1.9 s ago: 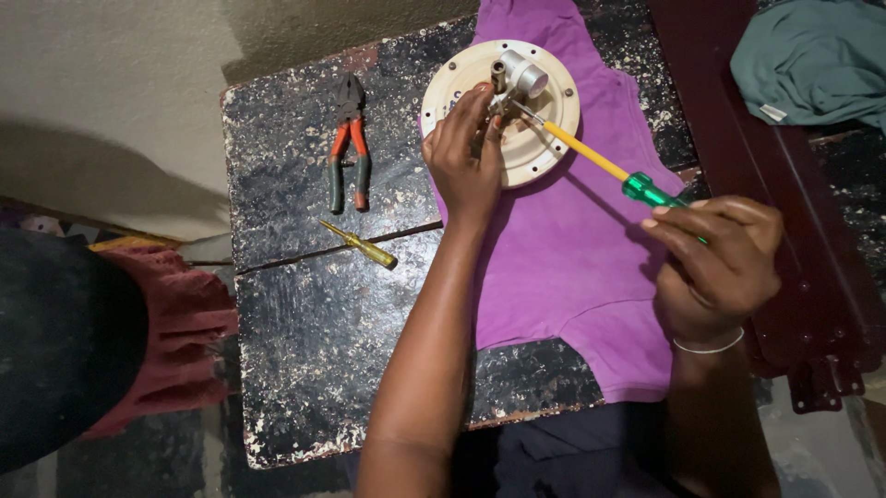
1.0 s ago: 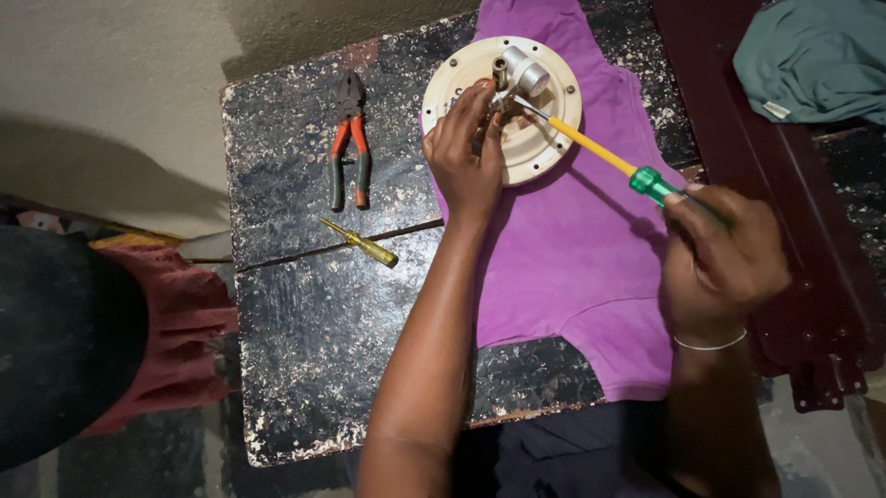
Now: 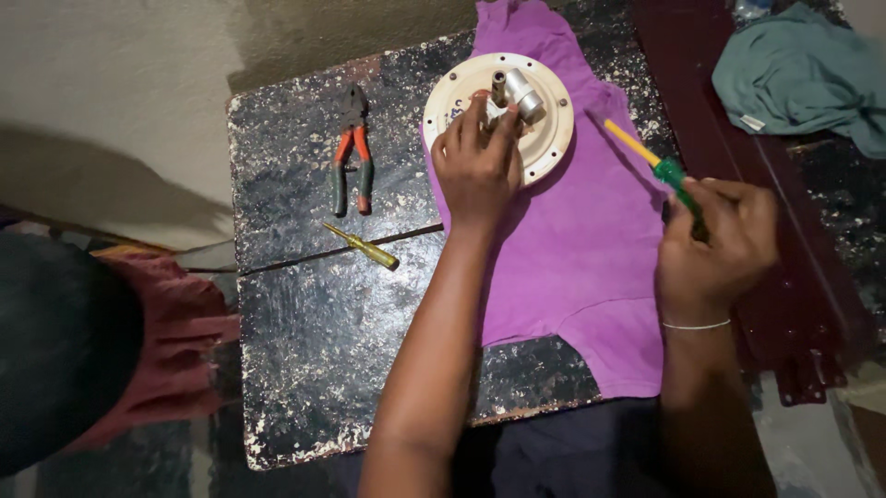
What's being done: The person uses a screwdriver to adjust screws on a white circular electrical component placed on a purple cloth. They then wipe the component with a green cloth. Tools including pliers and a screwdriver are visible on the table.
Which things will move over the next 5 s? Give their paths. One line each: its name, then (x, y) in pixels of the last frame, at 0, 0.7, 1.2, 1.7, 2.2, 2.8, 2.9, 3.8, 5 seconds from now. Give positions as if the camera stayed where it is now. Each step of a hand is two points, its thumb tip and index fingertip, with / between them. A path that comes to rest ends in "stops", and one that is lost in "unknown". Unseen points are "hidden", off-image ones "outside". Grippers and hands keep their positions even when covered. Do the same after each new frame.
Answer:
screwdriver with green handle and yellow shaft: (653, 160) (622, 198) stops
left hand: (512, 141)/(514, 105) (491, 125)/(474, 92) (493, 132)/(483, 99) (494, 128)/(481, 110) (495, 138)/(485, 104) (494, 139)/(482, 108) (496, 140)/(485, 107) stops
right hand: (685, 202)/(687, 188) (555, 176)/(553, 165) (517, 122)/(530, 105) (513, 122)/(518, 109) (515, 123)/(518, 114) (515, 125)/(521, 117) (515, 126)/(520, 114) (525, 130)/(526, 121) (517, 124)/(522, 115)

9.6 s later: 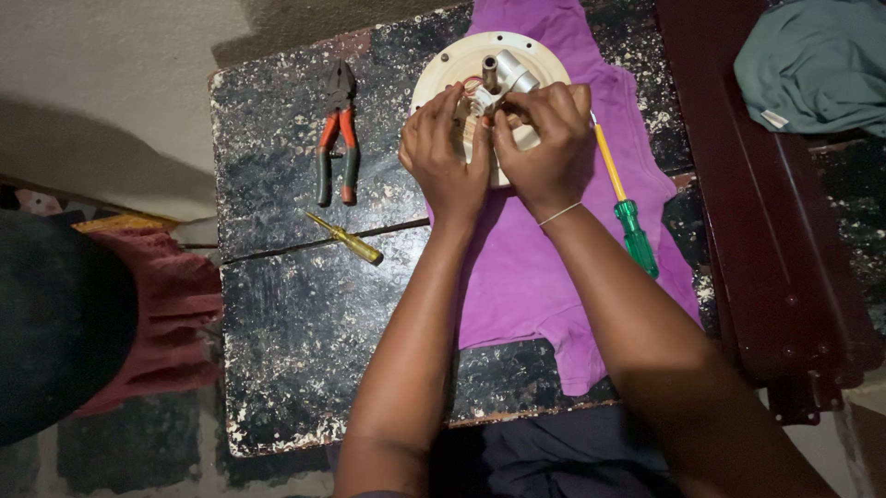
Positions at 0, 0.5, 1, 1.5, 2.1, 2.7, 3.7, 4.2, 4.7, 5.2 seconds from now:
left hand: (484, 122)/(457, 86) (484, 122)/(459, 88) (485, 123)/(466, 84) (486, 121)/(468, 83) (476, 122)/(468, 98) (463, 128)/(453, 103) (325, 155)/(322, 151) (311, 147)/(306, 136) (499, 136)/(450, 83) (484, 127)/(456, 75)
right hand: (502, 117)/(511, 102) (501, 115)/(507, 101) (502, 113)/(509, 92) (504, 107)/(511, 94) (490, 112)/(493, 98) (483, 125)/(475, 113) (530, 84)/(535, 64) (542, 77)/(541, 63) (533, 76)/(531, 64) (508, 85)/(536, 51)

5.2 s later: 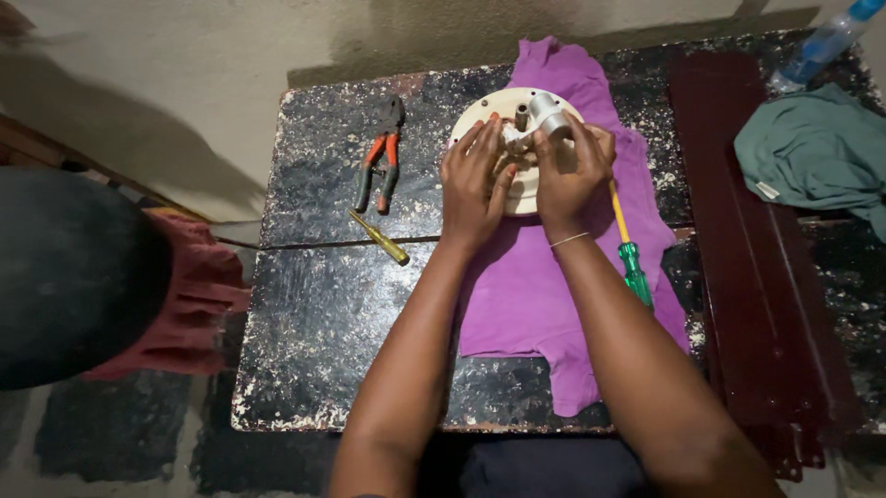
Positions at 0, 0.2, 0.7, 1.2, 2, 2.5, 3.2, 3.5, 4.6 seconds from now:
silver capacitor on white plastic bracket: (544, 119) (537, 115) (538, 103) (533, 92) stops
left hand: (512, 167)/(497, 121) (515, 164)/(503, 118) (510, 171)/(513, 141) (528, 191)/(528, 138) (511, 170)/(520, 130) (509, 171)/(522, 135) (494, 161)/(500, 118) (500, 159)/(484, 114) (504, 168)/(511, 132)
right hand: (538, 136)/(565, 113) (533, 140)/(561, 104) (541, 142)/(570, 92) (535, 142)/(564, 84) (532, 148)/(569, 88) (527, 155)/(529, 104) (537, 155)/(553, 98) (536, 156)/(562, 98) (520, 168)/(556, 104)

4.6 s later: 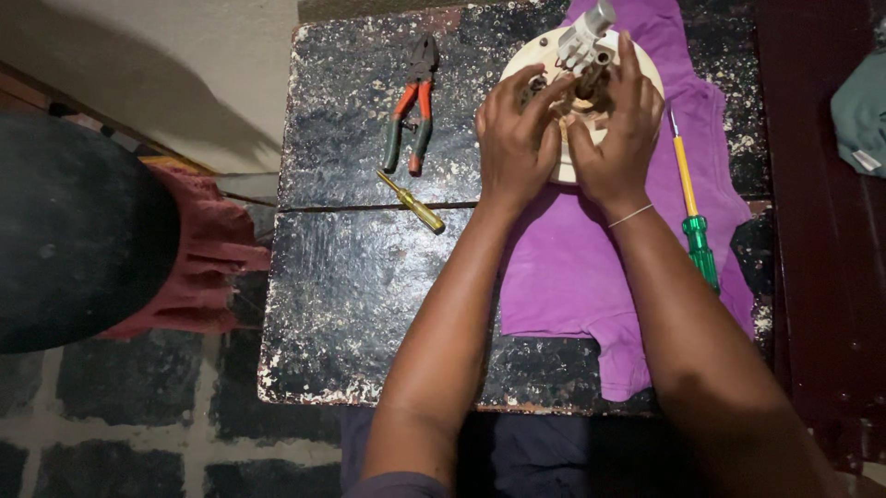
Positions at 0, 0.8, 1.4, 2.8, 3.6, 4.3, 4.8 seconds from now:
small yellow tester screwdriver: (413, 203) (413, 203) (413, 203) (530, 116) (582, 143) (733, 122) (717, 137)
left hand: (554, 120)/(568, 75) (551, 109)/(559, 85) (548, 100)/(537, 65) (525, 95)/(526, 73) (527, 109)/(541, 81) (560, 107)/(559, 98) (566, 111)/(567, 94)
right hand: (573, 120)/(629, 39) (612, 100)/(623, 78) (472, 220)/(462, 202) (582, 132)/(588, 125) (542, 131)/(531, 125) (759, 53)/(734, 39) (685, 91)/(675, 69)

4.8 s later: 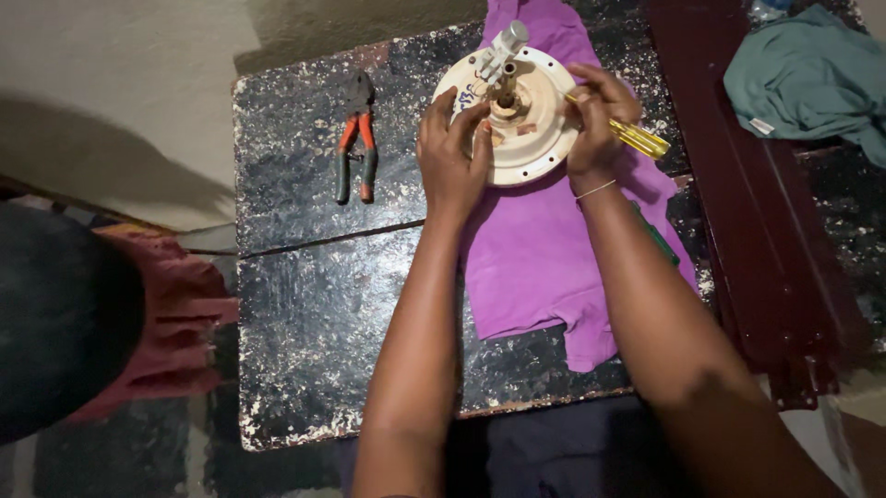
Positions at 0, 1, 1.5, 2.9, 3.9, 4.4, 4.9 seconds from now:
small yellow tester screwdriver: (622, 131) (568, 136) (574, 142) (578, 131) stops
left hand: (485, 127)/(483, 111) (490, 137)/(478, 101) (470, 128)/(467, 123) (478, 128)/(449, 93) stops
right hand: (585, 96)/(572, 77) (544, 80)/(534, 79) (551, 80)/(538, 89) (541, 105)/(538, 98) (536, 97)/(546, 103) (540, 88)/(550, 117) (536, 93)/(545, 124)

